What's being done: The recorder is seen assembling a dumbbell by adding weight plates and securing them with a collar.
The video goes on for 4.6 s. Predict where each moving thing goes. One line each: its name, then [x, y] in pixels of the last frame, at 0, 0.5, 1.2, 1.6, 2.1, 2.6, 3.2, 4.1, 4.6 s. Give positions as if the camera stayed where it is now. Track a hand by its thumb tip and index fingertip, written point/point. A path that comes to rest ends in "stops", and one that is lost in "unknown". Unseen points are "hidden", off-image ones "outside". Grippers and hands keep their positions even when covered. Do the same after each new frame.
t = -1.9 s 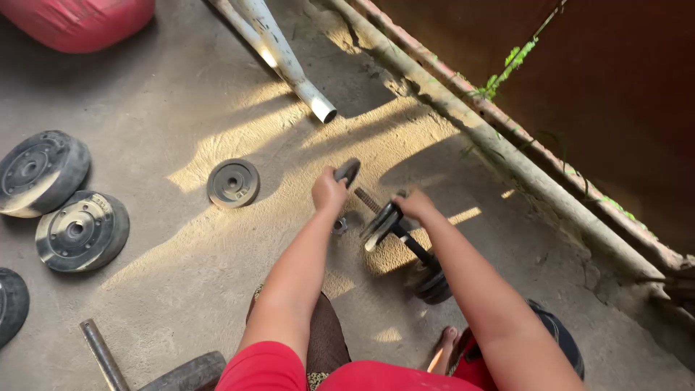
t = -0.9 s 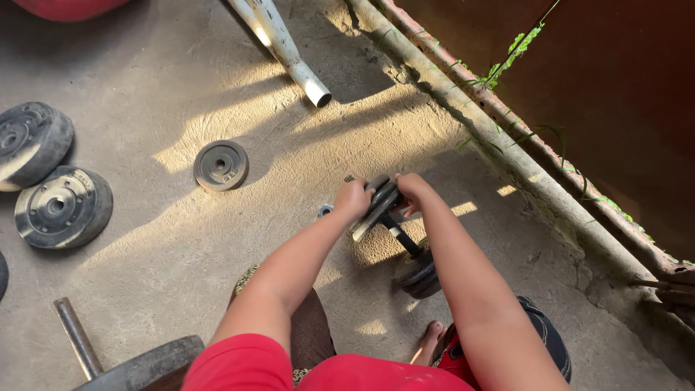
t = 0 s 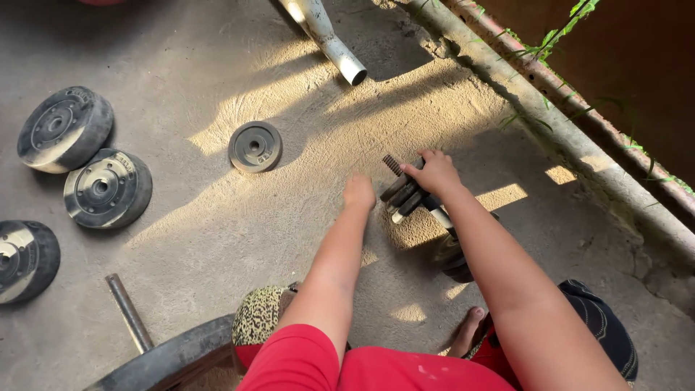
left hand: [366, 185]/[367, 177] [369, 201]/[367, 188] [385, 149]/[381, 149] [392, 143]/[384, 159] [394, 149]/[390, 156] [396, 142]/[391, 144] [393, 142]/[382, 142] [377, 171]/[370, 161] [392, 157]/[380, 152]

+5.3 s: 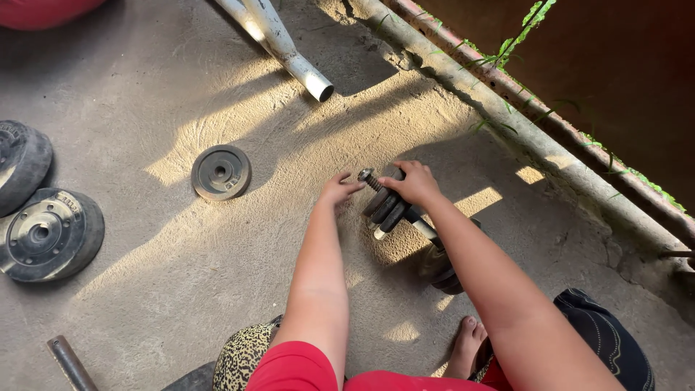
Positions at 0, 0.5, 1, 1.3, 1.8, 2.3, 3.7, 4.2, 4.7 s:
silver spinlock collar: [365, 175] [367, 179] [368, 180] [367, 182] [368, 182] [370, 184] [373, 185] stops
left hand: [365, 184]/[349, 172] [374, 177]/[359, 169] [368, 164]/[359, 172] [346, 193]/[355, 174] [367, 176]/[355, 170] [378, 175]/[359, 178] [375, 161]/[367, 168] [387, 152]/[384, 165] [382, 152]/[384, 156]
right hand: [379, 182]/[396, 162] [405, 161]/[400, 166] [405, 163]/[401, 167] [403, 166]/[402, 173] stops

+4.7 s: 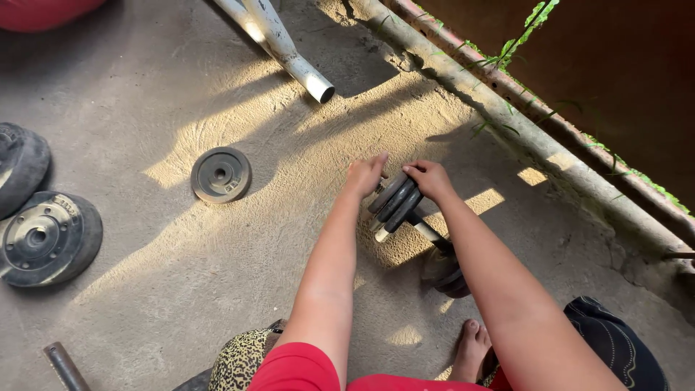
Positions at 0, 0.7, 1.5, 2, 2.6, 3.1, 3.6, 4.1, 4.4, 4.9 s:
adjustable dumbbell with black plates: [422, 228] [422, 228] [422, 225] [423, 226] [425, 220] [425, 215] [428, 213] [428, 213] [429, 212] [423, 219]
small grey weight plate: [388, 192] [387, 192] [385, 190] [386, 191] [384, 186] [383, 180] [386, 176] [380, 187] [379, 189] [376, 193]
left hand: [384, 150]/[385, 154] [375, 137]/[386, 156] [393, 173]/[353, 169] [383, 184]/[358, 165] [377, 183]/[372, 172] [381, 167]/[375, 171] [380, 168]/[375, 169] [383, 169]/[375, 167] [381, 170]/[375, 169] [384, 174]/[368, 167]
right hand: [404, 169]/[404, 168] [405, 169]/[404, 167] [404, 167]/[404, 165] [404, 168]/[403, 164] [435, 189]/[433, 181] [487, 208]/[492, 202] [500, 206]/[493, 208] [390, 169]/[395, 162] [392, 170]/[396, 165] [386, 179]/[388, 174]

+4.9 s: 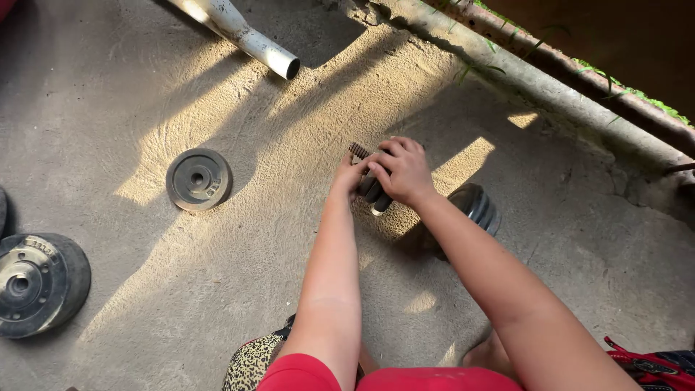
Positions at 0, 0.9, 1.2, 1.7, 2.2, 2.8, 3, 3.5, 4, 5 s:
adjustable dumbbell with black plates: [421, 198] [433, 193] [434, 193] [434, 194] [436, 194] [435, 197] stops
silver spinlock collar: [367, 161] [373, 167] [376, 166] stops
left hand: [375, 157]/[359, 152] [373, 166]/[367, 160] [374, 170]/[368, 159] [376, 159]/[370, 161] [379, 166]/[370, 158] [376, 175]/[372, 162] [375, 175]/[372, 166] [374, 177]/[360, 163] [383, 158]/[377, 165] [376, 171]/[373, 161]
right hand: [372, 167]/[374, 161] [382, 166]/[381, 160] [382, 164]/[382, 160] [384, 162]/[385, 158] [384, 162]/[386, 158] [384, 165]/[385, 161] [383, 163]/[385, 160] [385, 162]/[382, 160] [387, 161]/[385, 141] [384, 164]/[385, 146]

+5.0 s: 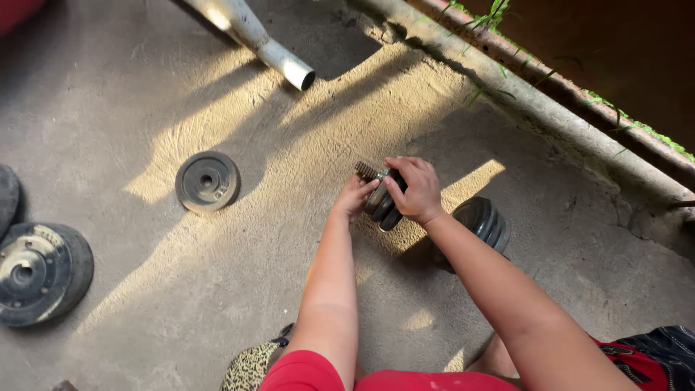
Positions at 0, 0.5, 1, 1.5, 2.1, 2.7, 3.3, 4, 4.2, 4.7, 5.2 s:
adjustable dumbbell with black plates: [431, 214] [430, 215] [430, 214] [431, 211] [432, 210] [439, 205] [454, 218] [452, 213] [467, 219] [445, 216] [439, 213]
small grey weight plate: [377, 195] [380, 193] [378, 194] [377, 197] [378, 194] [391, 178] [398, 178] [406, 177] [421, 183] [399, 182] [392, 182]
silver spinlock collar: [379, 179] [380, 179] [377, 179] [380, 178] [379, 179] [389, 169] hidden hidden hidden hidden hidden
silver spinlock collar: hidden hidden hidden hidden hidden hidden hidden [508, 248] [494, 249] [483, 247] [485, 241]
left hand: [377, 183]/[374, 172] [385, 172]/[377, 177] [380, 173]/[374, 178] [383, 176]/[374, 173] [381, 179]/[372, 170] [380, 152]/[348, 150] [463, 172]/[441, 138] [530, 267]/[525, 197] [532, 264]/[520, 197] [509, 248]/[495, 190] [510, 238]/[492, 182]
right hand: [386, 179]/[389, 161] [386, 179]/[388, 164] [384, 180]/[387, 164] [383, 182]/[386, 165] [384, 181]/[388, 164] [410, 161]/[409, 141] [529, 192]/[532, 189] [501, 260]/[508, 237] [511, 244]/[495, 245] [496, 241]/[485, 240] [483, 249]/[487, 236]

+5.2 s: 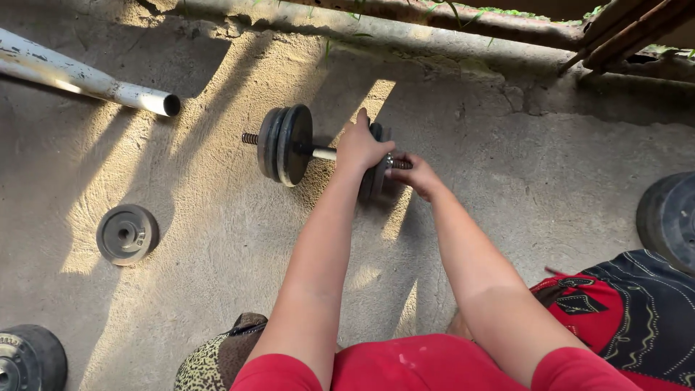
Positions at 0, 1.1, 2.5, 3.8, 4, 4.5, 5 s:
adjustable dumbbell with black plates: [325, 153] [323, 152] [319, 149] [320, 153] [320, 151] [325, 164] [327, 167]
small grey weight plate: [267, 142] [265, 139] [262, 134] [261, 142] [264, 141] [262, 148] [268, 174]
left hand: [391, 148]/[358, 107] [391, 146]/[360, 104] [390, 141]/[359, 107] [390, 139]/[356, 108] [351, 113]/[334, 129] [305, 141]/[294, 141] [301, 128]/[283, 123]
right hand: [388, 172]/[391, 160] [394, 154]/[392, 164] [386, 155]/[383, 164] [384, 167]/[384, 153] [386, 169]/[389, 154] [373, 131]/[375, 125] [355, 133]/[358, 129]

